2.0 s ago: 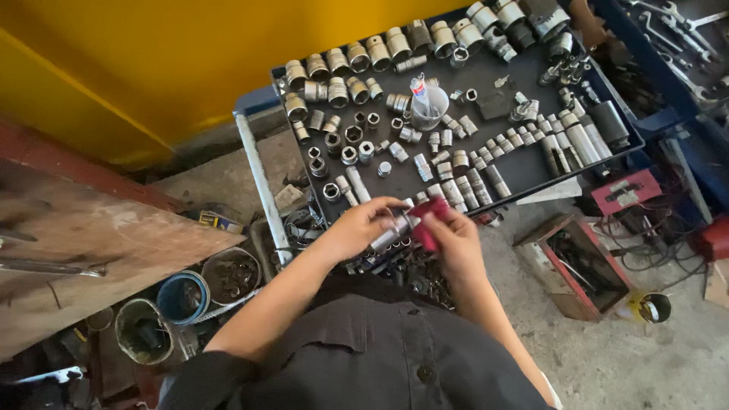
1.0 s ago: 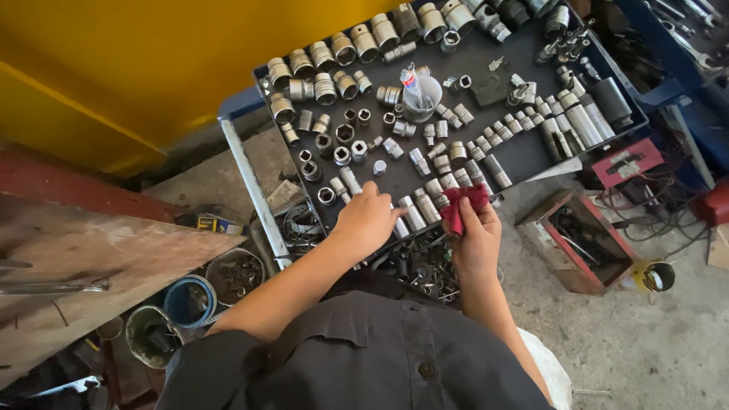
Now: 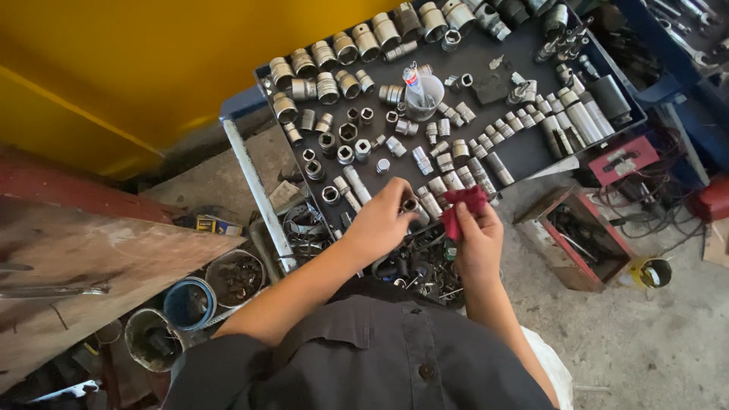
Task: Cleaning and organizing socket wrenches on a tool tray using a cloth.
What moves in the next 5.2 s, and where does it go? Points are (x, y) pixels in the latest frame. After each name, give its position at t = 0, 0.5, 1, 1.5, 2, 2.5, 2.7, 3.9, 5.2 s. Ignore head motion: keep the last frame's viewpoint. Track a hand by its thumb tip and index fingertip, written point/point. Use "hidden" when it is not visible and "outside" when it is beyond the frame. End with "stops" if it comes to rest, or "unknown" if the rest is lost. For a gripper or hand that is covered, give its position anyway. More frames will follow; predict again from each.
red cloth: (462, 208) (386, 230) (396, 227) (395, 218) (369, 239) (363, 221) (375, 216) (393, 226) (376, 240)
smooth silver deep socket: (412, 208) (374, 202) (368, 206) (331, 189) (344, 244) (341, 225) (330, 231) (308, 245) (351, 236)
left hand: (416, 214)/(407, 191) (356, 195)/(359, 183) (360, 217)/(360, 190) (333, 200)/(343, 184) (334, 222)/(349, 253) (328, 243)/(326, 226) (323, 237)/(328, 242) (292, 254)/(309, 248) (318, 233)/(342, 230)
right hand: (463, 205)/(460, 194) (379, 235)/(382, 219) (395, 214)/(388, 218) (404, 213)/(390, 211) (364, 247)/(360, 228) (361, 212)/(354, 220) (385, 206)/(371, 210) (402, 222)/(393, 207) (366, 245)/(364, 236)

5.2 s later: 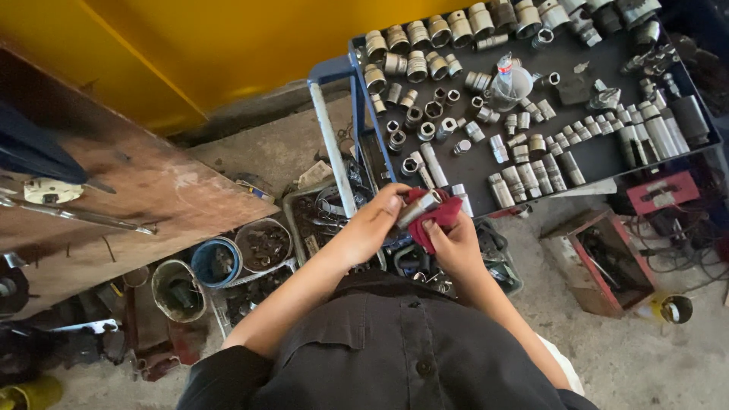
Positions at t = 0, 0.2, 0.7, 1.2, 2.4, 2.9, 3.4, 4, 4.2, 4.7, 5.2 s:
red cloth: (437, 219) (435, 211) (440, 225) (477, 180) (554, 176) (549, 177) (545, 175) (548, 175) (543, 177) (539, 186) (546, 191)
shiny chrome deep socket: (461, 199) (461, 199) (461, 199) (461, 199) (492, 194) (492, 196) (483, 197) stops
smooth silver deep socket: (418, 208) (422, 201) (429, 208) (442, 189) hidden hidden (457, 200) stops
worn grooved deep socket: (501, 190) (501, 190) (501, 190) (501, 190) (501, 190) (501, 190) (501, 190) (501, 190) (505, 190) (517, 189) (510, 176)
left hand: (398, 196)/(415, 199) (416, 202)/(424, 190) (420, 198)/(431, 199) (451, 190)/(448, 171) (487, 192)/(482, 175) (484, 192)/(494, 168) (488, 178)/(493, 160) (491, 191)/(484, 169) (498, 189)/(498, 167) (514, 205)/(518, 181) (505, 192)/(511, 170)
right hand: (427, 221)/(425, 213) (425, 217)/(423, 210) (428, 226)/(427, 216) (470, 197)/(482, 200) (551, 181)/(552, 164) (547, 180)/(546, 167) (542, 177)/(540, 167) (543, 178)/(542, 169) (539, 185)/(546, 170) (557, 185)/(548, 177) (573, 191)/(575, 187)

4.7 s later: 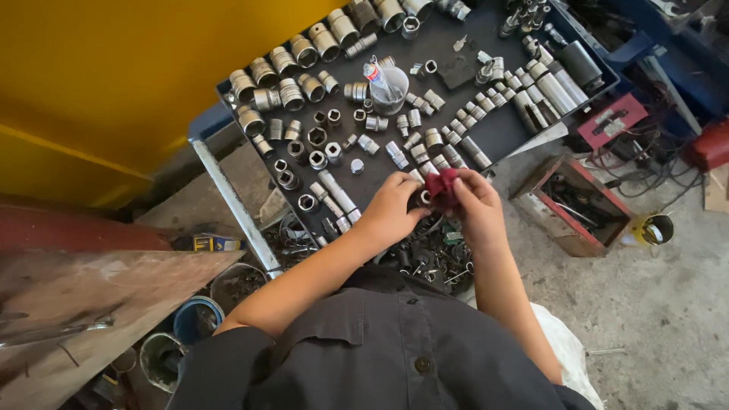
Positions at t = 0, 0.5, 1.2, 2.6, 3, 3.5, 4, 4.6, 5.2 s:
red cloth: (444, 186) (446, 192) (408, 224) (329, 254) (318, 242) (305, 241) (305, 246) (297, 237) (316, 241)
worn grooved deep socket: (420, 198) (401, 193) (365, 240) (310, 260) (302, 242) (280, 229) (281, 233) (283, 242) (294, 242)
left hand: (426, 212)/(422, 188) (406, 207)/(405, 184) (372, 256)/(373, 227) (319, 258)/(320, 240) (313, 236)/(322, 221) (290, 223)/(299, 207) (290, 228)/(302, 212) (297, 233)/(309, 215) (291, 224)/(309, 212)
right hand: (458, 181)/(451, 173) (469, 185)/(471, 181) (430, 204)/(435, 197) (343, 278)/(330, 268) (337, 264)/(322, 248) (330, 267)/(311, 242) (328, 267)/(315, 259) (321, 260)/(306, 244) (340, 269)/(327, 256)

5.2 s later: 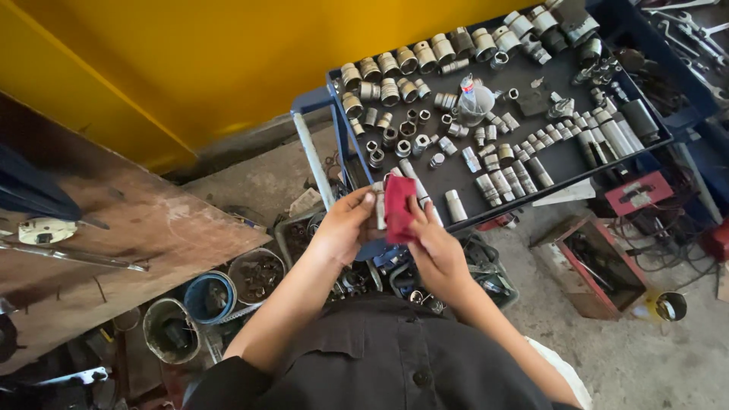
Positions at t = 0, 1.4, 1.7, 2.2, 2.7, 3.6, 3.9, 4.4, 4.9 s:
red cloth: (400, 208) (420, 188) (426, 179) (427, 175) (426, 167) (511, 160) (473, 171) (434, 186) (429, 192)
worn grooved deep socket: (379, 206) (400, 180) (405, 173) (409, 168) (412, 169) (417, 171) (426, 180) (414, 200) (411, 211)
left hand: (370, 195)/(385, 189) (392, 177)/(410, 168) (395, 173)/(416, 165) (398, 165)/(421, 154) (395, 149)/(441, 147) (395, 142)/(435, 143) (426, 187)/(430, 154) (410, 223)/(410, 181) (414, 231)/(411, 189)
right hand: (415, 240)/(408, 224) (428, 221)/(426, 202) (433, 213)/(429, 196) (435, 206)/(432, 190) (434, 197)/(430, 173) (534, 162)/(519, 144) (494, 177)/(478, 163) (445, 206)/(441, 196) (439, 216)/(438, 204)

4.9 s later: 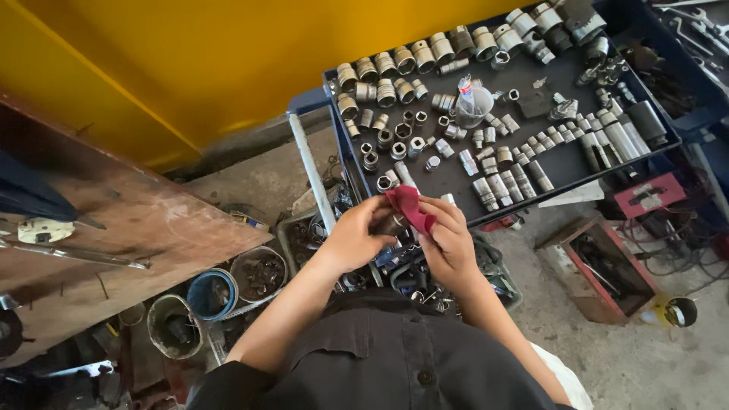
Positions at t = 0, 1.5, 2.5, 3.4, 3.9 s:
red cloth: (410, 208) (404, 220) (427, 212) (411, 217) (401, 219)
worn grooved deep socket: (394, 224) (385, 201) (382, 208) (378, 211) (376, 212)
left hand: (396, 245)/(395, 202) (371, 195)/(373, 177) (364, 200)/(374, 184) (383, 243)/(398, 244) (379, 215)/(377, 198)
right hand: (419, 233)/(418, 221) (406, 245)/(413, 248) (426, 231)/(422, 209) (415, 235)/(386, 218) (401, 229)/(397, 223)

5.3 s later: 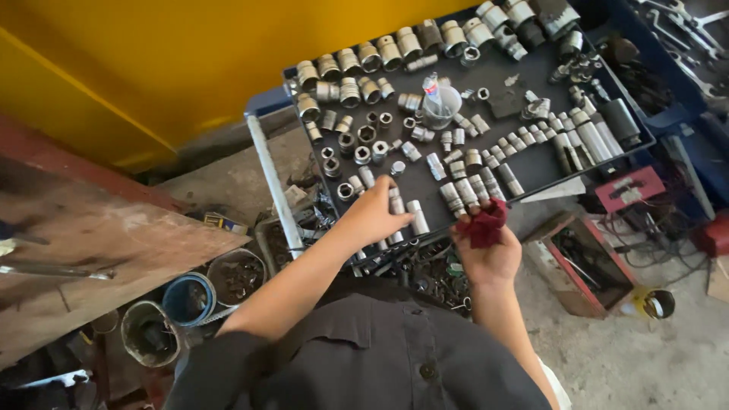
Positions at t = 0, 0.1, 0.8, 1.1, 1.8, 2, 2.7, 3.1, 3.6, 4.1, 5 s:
red cloth: (483, 224) (481, 227) (483, 236) (487, 238) (485, 221) (479, 219) (474, 216) (491, 222) (489, 201) (403, 181) (416, 217)
worn grooved deep socket: (396, 203) (410, 198) (426, 210) (433, 216) (440, 202) stops
dull steel deep socket: (453, 199) (453, 199) (453, 199) (453, 199) (453, 199) (453, 199) (453, 199) (457, 198) (436, 186) (385, 196) (396, 214)
left hand: (412, 219)/(393, 187) (423, 211)/(402, 180) (450, 230)/(428, 205) (441, 244)/(425, 202) (406, 217)/(423, 199) (417, 220)/(427, 195) (437, 212)/(436, 188) (456, 213)/(456, 195) (426, 189)/(423, 174) (377, 182)/(388, 180) (389, 208)/(402, 180)
right hand: (497, 219)/(488, 203) (494, 221)/(485, 208) (495, 230)/(484, 220) (495, 228)/(483, 222) (497, 215)/(492, 207) (487, 213)/(483, 210) (483, 215)/(486, 211) (503, 218)/(495, 219) (513, 204)/(497, 189) (404, 205)/(402, 186) (422, 238)/(415, 234)

